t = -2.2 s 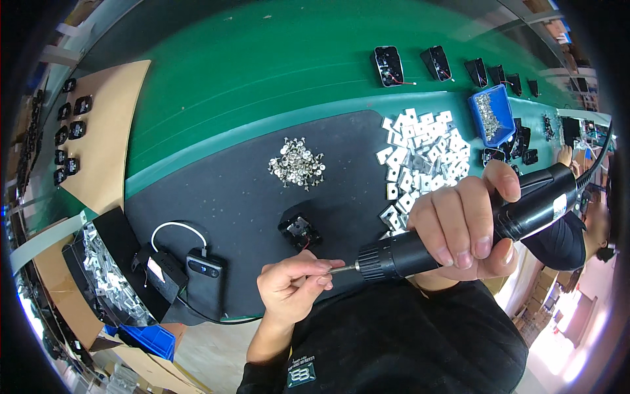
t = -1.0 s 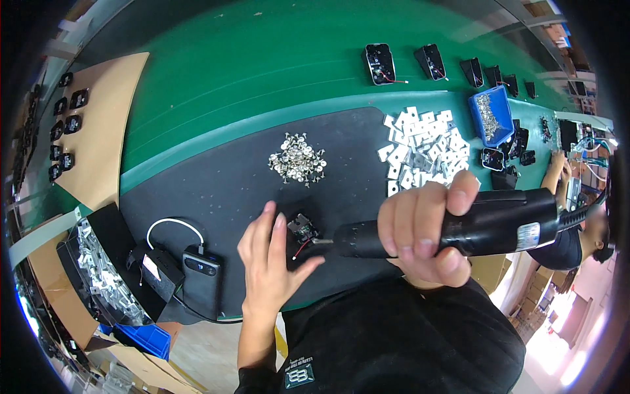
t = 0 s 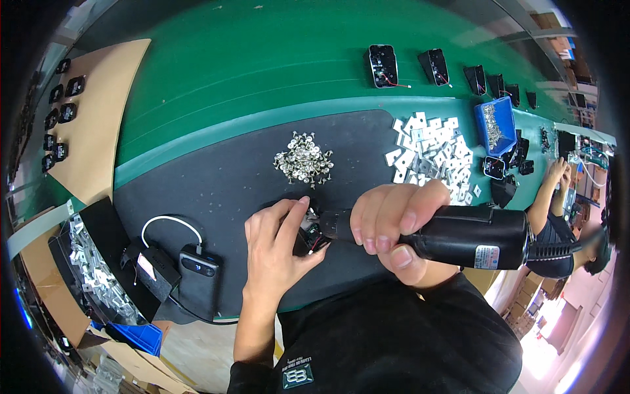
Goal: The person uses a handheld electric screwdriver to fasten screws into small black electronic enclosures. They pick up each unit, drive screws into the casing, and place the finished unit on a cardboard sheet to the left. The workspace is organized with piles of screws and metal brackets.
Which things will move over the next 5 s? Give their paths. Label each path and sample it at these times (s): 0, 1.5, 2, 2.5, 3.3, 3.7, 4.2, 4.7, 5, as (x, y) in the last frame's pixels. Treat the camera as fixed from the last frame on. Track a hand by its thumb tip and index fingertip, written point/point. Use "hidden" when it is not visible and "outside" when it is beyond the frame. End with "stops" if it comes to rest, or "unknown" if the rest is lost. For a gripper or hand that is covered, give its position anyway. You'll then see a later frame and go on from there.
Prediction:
black electric screwdriver: (433, 232) (457, 176) (496, 218) (509, 241) (451, 131) (458, 133) (489, 176) (483, 179) (482, 189)
black enclosure with red wire: (309, 231) (80, 74) (81, 65) stops
black enclosure with red wire: (383, 66) (383, 66) (383, 66) (383, 66) (383, 66) (383, 66) (383, 66) (329, 81) (295, 225)
small metal bracket: hidden hidden hidden hidden (313, 248) (293, 199) (335, 67) hidden hidden
left hand: (319, 243)/(306, 201) (88, 72)/(65, 73) (287, 63)/(284, 40) (391, 233)/(401, 211) (310, 250)/(306, 245) (291, 206)/(283, 196) (326, 72)/(320, 65) (297, 91)/(291, 74) (283, 224)/(276, 206)
right hand: (391, 264)/(415, 222) (446, 180)/(460, 153) (488, 233)/(499, 197) (509, 248)/(519, 220) (411, 117)/(439, 85) (419, 124)/(449, 87) (478, 190)/(492, 151) (470, 200)/(489, 156) (490, 204)/(495, 153)

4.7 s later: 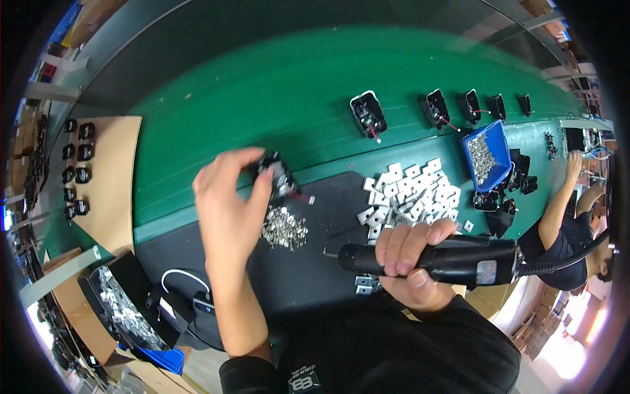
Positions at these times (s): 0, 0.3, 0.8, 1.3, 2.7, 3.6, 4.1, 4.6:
black electric screwdriver: (429, 260) (418, 278) (383, 321) (372, 319) (340, 316) (332, 311) (425, 251) (397, 235)
black enclosure with red wire: (276, 177) (273, 287) (266, 289) (266, 289) (282, 285) (283, 280) (170, 201) (82, 224)
small metal bracket: hidden hidden hidden hidden (285, 273) (282, 271) (166, 197) hidden
left hand: (260, 176)/(252, 162) (270, 282)/(261, 269) (305, 296)/(294, 294) (307, 300)/(293, 298) (302, 291)/(272, 260) (299, 288)/(275, 256) (189, 222)/(153, 186) (89, 226)/(73, 218)
right hand: (411, 281)/(440, 233) (420, 295)/(443, 235) (402, 344)/(420, 276) (387, 342)/(399, 282) (320, 324)/(338, 292) (302, 330)/(319, 302) (413, 255)/(442, 190) (377, 242)/(400, 193)

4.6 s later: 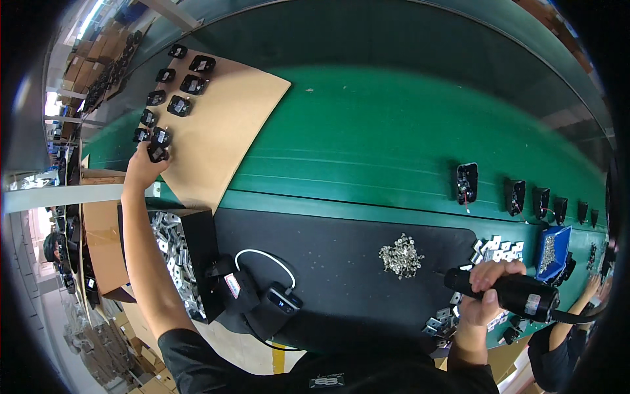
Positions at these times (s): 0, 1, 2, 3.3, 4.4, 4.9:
black electric screwdriver: (500, 292) (510, 324) (494, 332) (505, 332) stops
black enclosure with red wire: (157, 152) hidden (163, 140) stops
black enclosure with red wire: (467, 183) (467, 183) (467, 183) (443, 181) hidden hidden
small metal bracket: hidden hidden (395, 320) (429, 169) hidden hidden
left hand: (166, 158)/(149, 141) (264, 163)/(261, 137) (392, 322)/(391, 318) (426, 172)/(423, 156) (412, 303)/(418, 292) (412, 305)/(412, 297)
right hand: (490, 293)/(510, 262) (507, 333)/(531, 304) (468, 326)/(505, 304) (477, 346)/(510, 320) (510, 348)/(530, 308) (507, 353)/(529, 313)

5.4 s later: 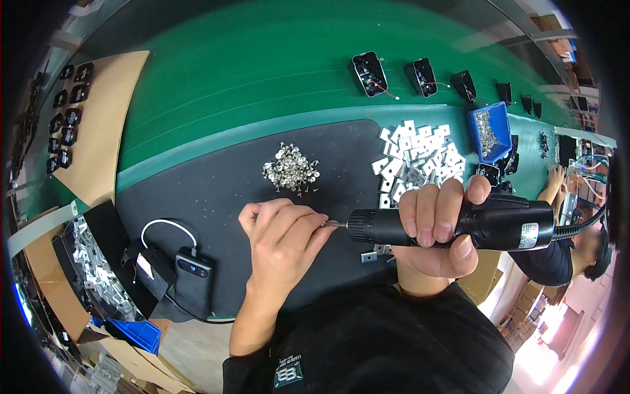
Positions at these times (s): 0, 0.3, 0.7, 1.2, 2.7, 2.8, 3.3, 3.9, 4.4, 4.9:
black electric screwdriver: (451, 226) (442, 228) (426, 235) (386, 250) (435, 188) (434, 186) (433, 178) (439, 185) (408, 198) (439, 203)
black enclosure with red wire: hidden hidden (294, 240) (296, 235) (53, 148) (48, 166) (68, 177) stops
left hand: (325, 227)/(320, 220) (324, 230)/(320, 219) (323, 259)/(287, 203) (306, 250)/(287, 205) (63, 158)/(44, 140) (57, 176)/(42, 162) (74, 186)/(58, 175) (335, 276)/(332, 255) (350, 272)/(353, 263) (351, 266)/(357, 255)
right hand: (466, 251)/(479, 189) (460, 255)/(474, 190) (443, 270)/(461, 197) (364, 272)/(395, 222) (419, 190)/(438, 150) (421, 191)/(439, 152) (429, 185)/(446, 147) (440, 198)/(459, 141) (392, 215)/(417, 159) (436, 225)/(463, 172)

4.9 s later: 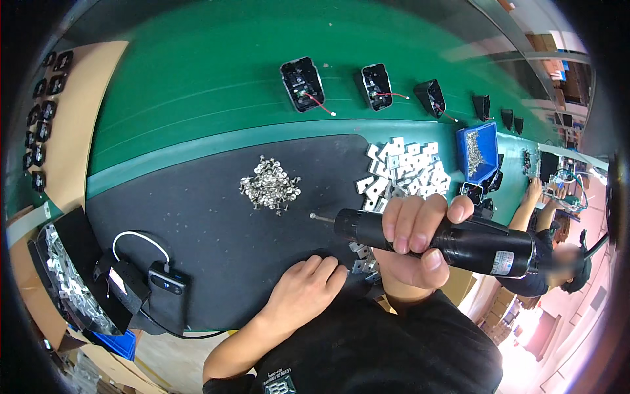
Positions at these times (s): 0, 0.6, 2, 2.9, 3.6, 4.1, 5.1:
black electric screwdriver: (436, 239) (458, 234) (447, 200) (433, 307) (419, 320) (364, 296) (338, 303)
black enclosure with red wire: (302, 84) (302, 84) (254, 241) (235, 266) (235, 266) (252, 262) (258, 254)
small metal bracket: hidden (365, 265) hidden hidden (244, 255) (257, 251) hidden
left hand: (331, 283)/(338, 272) (340, 277)/(346, 271) (234, 240)/(234, 218) (296, 277)/(293, 267) (300, 318)/(293, 295) (273, 273)/(247, 232) (277, 266)/(258, 226)
right hand: (431, 262)/(463, 209) (431, 253)/(465, 213) (431, 206)/(460, 168) (460, 338)/(500, 274) (455, 355)/(491, 293) (353, 321)/(400, 264) (301, 321)/(326, 304)

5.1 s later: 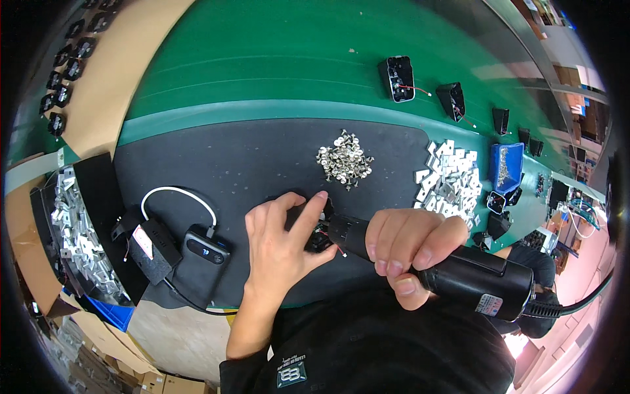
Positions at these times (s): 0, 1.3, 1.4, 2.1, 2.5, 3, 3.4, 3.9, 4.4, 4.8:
black electric screwdriver: (433, 263) (489, 212) (480, 214) (514, 242) (511, 223) (500, 227) (496, 227) (500, 226) (488, 252) (486, 261)
black enclosure with red wire: (315, 227) (66, 129) (71, 128) stops
black enclosure with red wire: (399, 79) (399, 79) (399, 79) (399, 79) (399, 79) (399, 79) (339, 71) (335, 225) (339, 233) (339, 233)
small metal bracket: hidden hidden hidden hidden hidden (361, 76) (345, 63) hidden hidden hidden
left hand: (326, 243)/(321, 198) (68, 119)/(58, 93) (87, 110)/(81, 75) (392, 261)/(387, 242) (365, 251)/(373, 243) (352, 87)/(346, 77) (345, 64)/(336, 51) (311, 218)/(316, 197) (357, 257)/(358, 240) (356, 266)/(346, 252)
right hand: (388, 286)/(428, 261) (467, 227)/(496, 174) (448, 220)/(489, 168) (512, 254)/(531, 211) (509, 237)/(520, 200) (482, 240)/(503, 207) (472, 242)/(498, 209) (500, 244)/(511, 209) (503, 276)/(521, 222) (508, 289)/(529, 230)

